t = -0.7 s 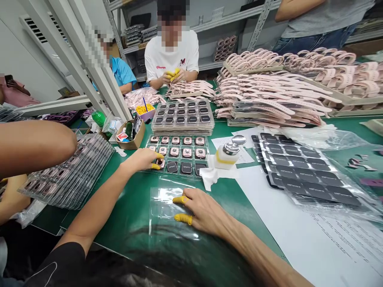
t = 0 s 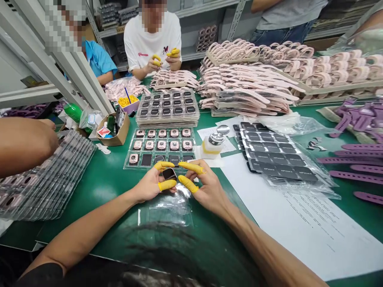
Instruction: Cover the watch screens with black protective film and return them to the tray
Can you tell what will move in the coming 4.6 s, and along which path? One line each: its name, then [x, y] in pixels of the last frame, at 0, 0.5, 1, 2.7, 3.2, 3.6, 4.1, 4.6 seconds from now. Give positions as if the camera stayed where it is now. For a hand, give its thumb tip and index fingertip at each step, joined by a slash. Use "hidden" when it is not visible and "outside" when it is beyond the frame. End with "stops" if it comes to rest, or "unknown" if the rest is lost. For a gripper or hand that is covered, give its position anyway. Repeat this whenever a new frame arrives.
pink smartwatch body: [169, 175] [165, 176] [164, 172] [176, 206] [173, 188] [147, 184] [172, 180] [174, 182]
clear sheet of black screen films: hidden hidden [258, 149] [291, 154] [229, 175] [171, 194] [154, 209] [152, 204]
small white wiping cloth: [196, 165] [196, 165] [197, 168] [209, 169] stops
left hand: [180, 184]/[174, 169] [175, 187]/[173, 169] [175, 180]/[164, 167] [175, 208]/[183, 203] [177, 199]/[176, 181] [166, 190]/[147, 169] [183, 196]/[175, 175] [182, 195]/[179, 177]
right hand: [183, 178]/[180, 169] [181, 179]/[184, 190] [196, 168]/[196, 167] [342, 137]/[357, 154] unknown

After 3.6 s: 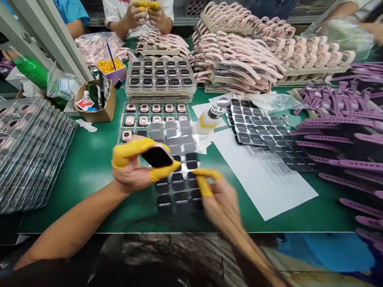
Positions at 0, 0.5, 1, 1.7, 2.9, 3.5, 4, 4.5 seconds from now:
pink smartwatch body: [157, 156] [173, 154] [175, 156] [178, 160] [141, 137] stops
pink smartwatch body: [127, 136] [127, 136] [127, 136] [127, 136] hidden [128, 134] [178, 151] [171, 159]
clear sheet of black screen films: [175, 167] [155, 184] stops
left hand: [175, 162]/[154, 141] [185, 169]/[174, 150] [183, 168]/[177, 152] [181, 171]/[182, 157] [145, 133]/[142, 132] [125, 137]/[127, 134] [183, 165]/[176, 150] [181, 174]/[178, 155]
right hand: [201, 177]/[195, 175] [179, 198]/[175, 187] [199, 182]/[204, 188] [177, 157]/[182, 154] [163, 191]/[155, 177] [163, 186]/[157, 176] [182, 162]/[177, 156] [187, 158]/[189, 164]

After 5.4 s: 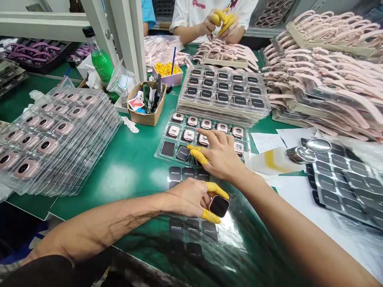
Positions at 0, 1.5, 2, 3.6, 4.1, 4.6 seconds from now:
pink smartwatch body: [219, 206] [218, 205] [225, 197] [223, 194] [236, 195] [232, 193]
clear sheet of black screen films: [189, 219] [189, 219] [189, 219] [185, 203] [190, 208] [198, 214]
left hand: [228, 235]/[222, 209] [224, 229]/[224, 198] [226, 217]/[221, 188] [222, 212]/[222, 184] [231, 205]/[226, 183] [226, 204]/[223, 181]

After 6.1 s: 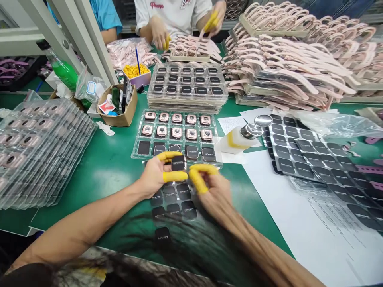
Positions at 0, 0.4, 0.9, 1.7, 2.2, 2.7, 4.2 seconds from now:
pink smartwatch body: [178, 163] [143, 146] stops
pink smartwatch body: [147, 130] [147, 130] [147, 127] [195, 176] [184, 174] [181, 176] [178, 176]
clear sheet of black screen films: [171, 200] [171, 200] [171, 200] [171, 200] [171, 200] [171, 200] [157, 202]
small white wiping cloth: [201, 172] [206, 172] [206, 172] [202, 170] [199, 169] [183, 176] [215, 170]
left hand: [189, 177]/[180, 155] [146, 153]/[145, 138] [144, 124]/[144, 121] [194, 185]/[186, 166] [190, 193]/[185, 166] [189, 194]/[185, 170] [184, 189]/[183, 168]
right hand: [188, 173]/[186, 170] [174, 205]/[170, 189] [172, 205]/[169, 189] [193, 179]/[189, 175] [201, 185]/[204, 177] [192, 172]/[189, 172] [158, 233]/[157, 216]

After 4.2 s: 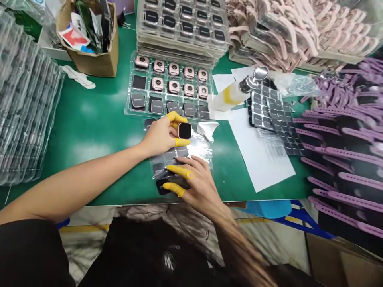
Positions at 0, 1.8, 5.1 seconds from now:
pink smartwatch body: [185, 131] [185, 127] [140, 77]
clear sheet of black screen films: [165, 159] [187, 137] [187, 137]
left hand: [190, 143]/[186, 124] [191, 139]/[183, 123] [143, 87]/[137, 73]

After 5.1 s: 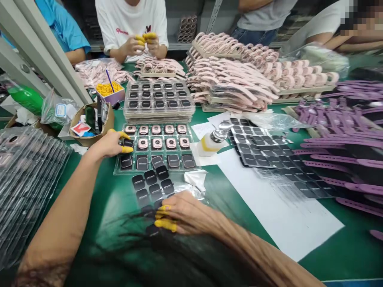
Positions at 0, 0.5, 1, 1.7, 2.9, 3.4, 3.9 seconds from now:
pink smartwatch body: [142, 143] [142, 143] [140, 144] [169, 208] [162, 186] [163, 183] [160, 187]
clear sheet of black screen films: [154, 195] [154, 195] [154, 195] [154, 195] [154, 195] [154, 195] [147, 210]
small white wiping cloth: [196, 180] [196, 180] [196, 180] hidden [167, 184] [179, 177] hidden
left hand: [130, 151]/[127, 139] [125, 137]/[122, 138] [137, 145]/[136, 145] [173, 204]/[168, 191] [171, 201]/[166, 179] [171, 200]/[165, 179] [168, 201]/[164, 179]

